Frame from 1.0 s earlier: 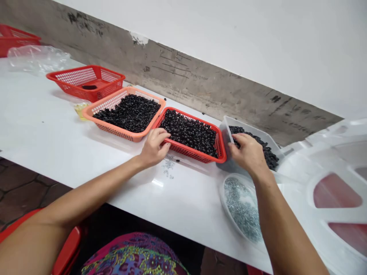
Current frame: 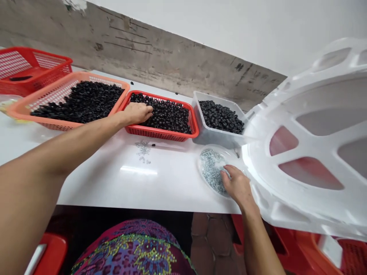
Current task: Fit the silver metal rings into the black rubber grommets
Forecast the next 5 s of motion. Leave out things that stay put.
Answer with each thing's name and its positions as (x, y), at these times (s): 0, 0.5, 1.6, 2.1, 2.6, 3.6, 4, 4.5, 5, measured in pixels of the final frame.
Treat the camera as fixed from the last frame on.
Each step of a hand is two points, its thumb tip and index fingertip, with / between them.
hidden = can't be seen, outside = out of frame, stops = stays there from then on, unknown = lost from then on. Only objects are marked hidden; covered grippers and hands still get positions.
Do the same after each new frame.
handful of black rubber grommets: (149, 115) hidden hidden hidden hidden hidden hidden (124, 139) (121, 136)
pinch of silver metal rings: hidden hidden hidden (211, 156) (197, 153) (166, 148) (165, 148) hidden hidden
left hand: (150, 115)/(147, 114) (139, 111)/(136, 115) (136, 142)/(138, 141) (136, 140)/(139, 140) (138, 141)/(140, 141) (140, 142)/(141, 143) (140, 142)/(142, 142) (131, 128)/(133, 135) (131, 130)/(134, 135)
right hand: (221, 170)/(219, 166) (202, 154)/(206, 146) (207, 153)/(207, 149) (209, 153)/(209, 155) (188, 142)/(188, 146) (169, 140)/(166, 144) (169, 143)/(166, 143) (160, 152)/(158, 151) (159, 148)/(152, 144)

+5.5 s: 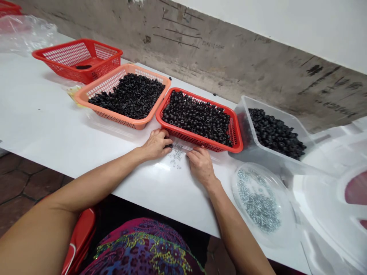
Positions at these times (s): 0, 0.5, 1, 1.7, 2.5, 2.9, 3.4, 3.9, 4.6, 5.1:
black rubber grommet: hidden hidden (174, 144) (176, 155) (178, 158) (181, 163) stops
left hand: (170, 148)/(173, 145) (171, 141)/(175, 139) (174, 147)/(179, 143) (177, 161)/(178, 154) (177, 161)/(180, 160) (178, 164)/(184, 165) (181, 163)/(184, 165) (181, 162)/(188, 162) (181, 164)/(187, 165) (182, 163)/(186, 167)
right hand: (191, 156)/(184, 157) (201, 157)/(195, 154) (181, 167)/(180, 171) (188, 163)/(187, 167) (187, 162)/(187, 167) (184, 163)/(186, 170) (186, 159)/(185, 166) (185, 162)/(184, 165) (187, 159)/(189, 171) (184, 164)/(184, 163)

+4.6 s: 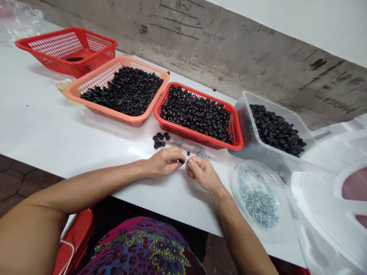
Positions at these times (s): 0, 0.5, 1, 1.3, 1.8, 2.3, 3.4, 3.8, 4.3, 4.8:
left hand: (180, 162)/(186, 164) (181, 162)/(185, 166) (181, 164)/(186, 167) (180, 162)/(185, 164) (178, 161)/(185, 161) (187, 164)/(188, 166) (184, 161)/(185, 168) (184, 162)/(183, 167) (183, 163)/(179, 167) (181, 157)/(180, 158)
right hand: (187, 158)/(189, 170) (184, 163)/(184, 162) (186, 162)/(186, 173) (185, 161)/(186, 166) (190, 158)/(190, 163) (186, 159)/(185, 166) (184, 163)/(185, 160) (184, 162)/(184, 166) (188, 161)/(189, 173) (194, 160)/(191, 166)

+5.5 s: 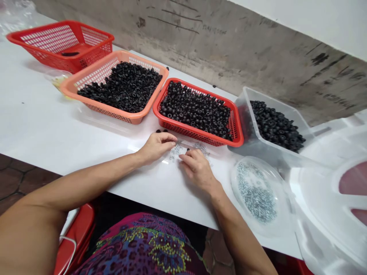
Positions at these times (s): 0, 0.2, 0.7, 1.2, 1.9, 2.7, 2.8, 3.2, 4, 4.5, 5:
small black rubber grommet: (188, 149) (188, 149) (188, 149) (188, 149) (188, 149) (191, 154) (191, 154) (190, 157) (186, 158) (187, 157) (184, 160)
black rubber grommet: hidden hidden (178, 150) (181, 160) (180, 155) (179, 154) (179, 154) (179, 155) (182, 157) stops
left hand: (176, 144)/(178, 142) (176, 143)/(177, 141) (179, 153)/(180, 148) (180, 162)/(185, 162) (180, 157)/(185, 155) (179, 158)/(183, 153) (179, 158)/(182, 154) (179, 158)/(183, 154) (180, 159)/(184, 158) (181, 158)/(184, 159) (179, 159)/(183, 162)
right hand: (184, 160)/(179, 158) (178, 163)/(172, 164) (186, 160)/(181, 162) (184, 160)/(185, 161) (195, 152)/(189, 150) (192, 155)/(189, 152) (191, 155)/(189, 152) (191, 158)/(187, 154) (188, 160)/(186, 160) (189, 160)/(187, 160) (187, 162)/(182, 162)

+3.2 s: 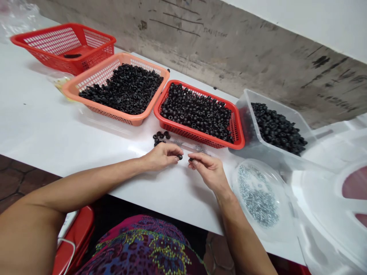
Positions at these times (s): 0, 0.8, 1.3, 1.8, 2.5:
small black rubber grommet: (190, 160) (186, 160) (187, 160) (185, 162) (183, 164)
black rubber grommet: (180, 157) (182, 159) (183, 159) (182, 161) (182, 165)
left hand: (179, 160)/(183, 156) (180, 161)/(185, 161) (182, 160)/(185, 161) (180, 161)/(184, 164) (179, 164)/(185, 167)
right hand: (191, 160)/(188, 156) (188, 162)/(187, 162) (190, 162)/(187, 162) (188, 164)/(182, 165) (186, 166)/(183, 169)

